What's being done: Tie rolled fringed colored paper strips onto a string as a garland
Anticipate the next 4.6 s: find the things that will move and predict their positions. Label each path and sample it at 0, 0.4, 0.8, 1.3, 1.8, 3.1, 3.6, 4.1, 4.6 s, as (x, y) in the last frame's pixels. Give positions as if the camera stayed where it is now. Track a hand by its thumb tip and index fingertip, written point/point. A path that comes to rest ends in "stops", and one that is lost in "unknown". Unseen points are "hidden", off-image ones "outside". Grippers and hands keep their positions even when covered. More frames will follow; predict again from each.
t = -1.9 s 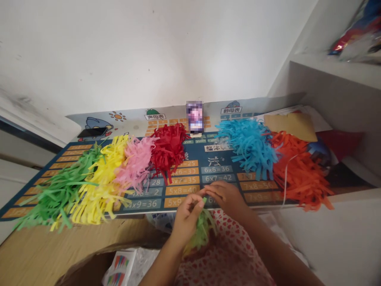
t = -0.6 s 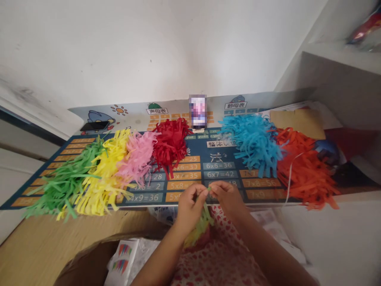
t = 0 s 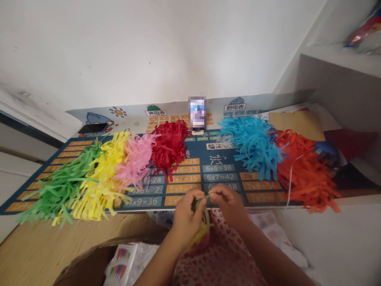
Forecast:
green paper tassel: (201, 218) (203, 215) (198, 209) (200, 210) (202, 227) (216, 215) (219, 223) (230, 234) (201, 250)
white string: (291, 176) (291, 176) (291, 176) (291, 176) (291, 176) (289, 179) (288, 181) (244, 183) (233, 212)
left hand: (203, 199)/(205, 196) (203, 200)/(205, 200) (210, 202)/(208, 204) (206, 200)/(206, 203) (210, 196)/(205, 199) (215, 201)/(215, 200) (220, 201)/(215, 204) (236, 213)/(228, 214) (216, 237)/(211, 246)
right hand: (211, 193)/(208, 197) (210, 195)/(211, 198) (208, 197)/(211, 203) (212, 194)/(215, 199) (212, 198)/(211, 200) (293, 155)/(293, 160) (299, 157)/(303, 165) (256, 189)/(252, 194) (277, 167)/(277, 172)

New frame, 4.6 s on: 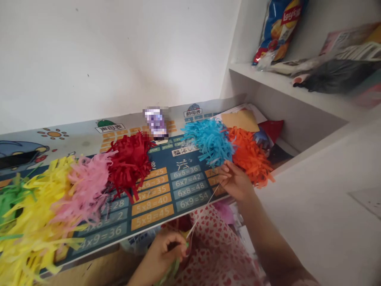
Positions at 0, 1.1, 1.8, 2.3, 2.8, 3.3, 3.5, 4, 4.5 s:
green paper tassel: (173, 266) (176, 246) (184, 246) (159, 247) (160, 241) (160, 236) (161, 235) (173, 248) (173, 248)
white string: (201, 213) (183, 219) (198, 212) hidden hidden hidden hidden hidden hidden
orange fringed paper sheet: hidden hidden hidden hidden hidden (246, 153) (254, 141) (233, 132) (174, 188)
left hand: (188, 245)/(186, 256) (181, 219)/(175, 219) (186, 223)/(181, 223) (192, 237)/(195, 237) unknown
right hand: (226, 161)/(228, 165) (184, 219)/(186, 225) (211, 196)/(211, 204) unknown

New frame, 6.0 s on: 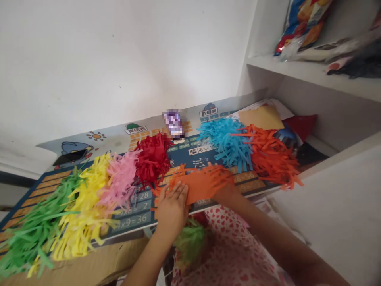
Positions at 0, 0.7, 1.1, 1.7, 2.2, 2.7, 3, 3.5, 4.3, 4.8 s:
orange fringed paper sheet: (198, 184) (206, 190) (200, 185) (200, 185) (202, 183) (202, 183) (200, 183) (200, 180) stops
left hand: (182, 200)/(190, 186) (196, 204)/(199, 192) (187, 196)/(191, 194) (187, 183)/(184, 187) (192, 187)/(195, 187) (192, 191)/(193, 189) (189, 190)/(192, 189) (188, 188)/(190, 190) (188, 182)/(185, 187) (191, 185)/(195, 182)
right hand: (201, 178)/(205, 175) (225, 173)/(228, 163) (214, 184)/(214, 189) (206, 173)/(213, 178) (211, 176)/(211, 173) (214, 181)/(213, 183) (213, 186)/(210, 184) (211, 179)/(212, 180) (210, 173)/(215, 177) (207, 179)/(208, 179)

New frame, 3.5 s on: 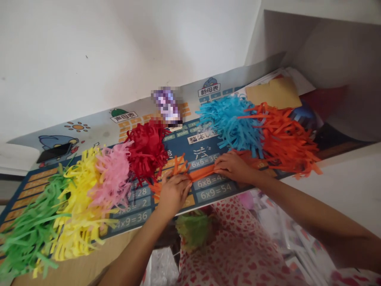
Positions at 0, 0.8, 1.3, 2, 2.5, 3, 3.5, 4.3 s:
left hand: (189, 183)/(192, 184) (188, 175)/(186, 180) (193, 178)/(197, 175) (190, 174)/(192, 174) (186, 175)/(190, 171) (197, 182)/(201, 177) (186, 187)/(188, 185) (187, 180)/(184, 184)
right hand: (215, 171)/(215, 172) (213, 164)/(219, 168) (211, 172)/(211, 171) (214, 158)/(213, 160) (204, 165)/(203, 168) (207, 173)/(204, 174) (217, 174)/(216, 176) (216, 174)/(218, 175)

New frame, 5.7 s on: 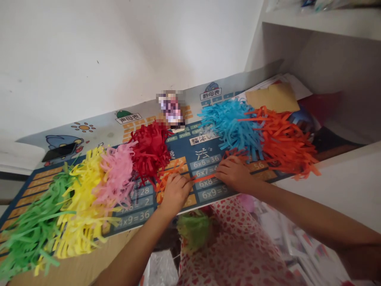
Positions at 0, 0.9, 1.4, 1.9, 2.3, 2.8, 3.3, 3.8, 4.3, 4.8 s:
orange fringed paper sheet: (204, 179) (204, 178) (207, 177) (228, 227) (213, 231) (202, 209) (194, 198) (196, 197) (204, 201) (203, 231)
left hand: (191, 184)/(195, 183) (192, 182)/(196, 178) (205, 180)/(205, 179) (205, 211)/(211, 207) (203, 204)/(207, 206) (206, 206)/(207, 205) (203, 207)/(205, 208) (206, 207)/(211, 206) (206, 204)/(213, 200) (210, 202)/(210, 203)
right hand: (216, 174)/(215, 176) (217, 172)/(216, 173) (212, 175)/(215, 178) (211, 209)/(214, 208) (206, 206)/(211, 206) (208, 201)/(211, 200) (211, 204)/(213, 204) (213, 201)/(214, 201) (213, 202)/(214, 203) (212, 197)/(212, 198)

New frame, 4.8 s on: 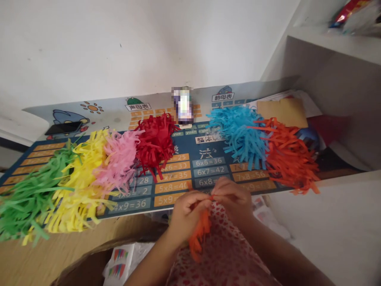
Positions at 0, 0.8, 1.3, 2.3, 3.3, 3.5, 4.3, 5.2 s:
orange fringed paper sheet: (201, 226) (185, 172) (189, 176) (189, 172) stops
small silver twist tie: hidden (208, 136) (200, 142) (197, 146) (199, 151) stops
left hand: (210, 200)/(210, 201) (194, 143)/(192, 149) (197, 146)/(195, 150) (194, 147)/(197, 148) (197, 153)/(199, 154) stops
right hand: (214, 195)/(214, 196) (210, 139)/(209, 137) (203, 140)/(201, 140) (200, 146)/(201, 142) (202, 149)/(205, 152) (202, 149)/(206, 152) (203, 150)/(206, 152) (202, 152)/(200, 151)

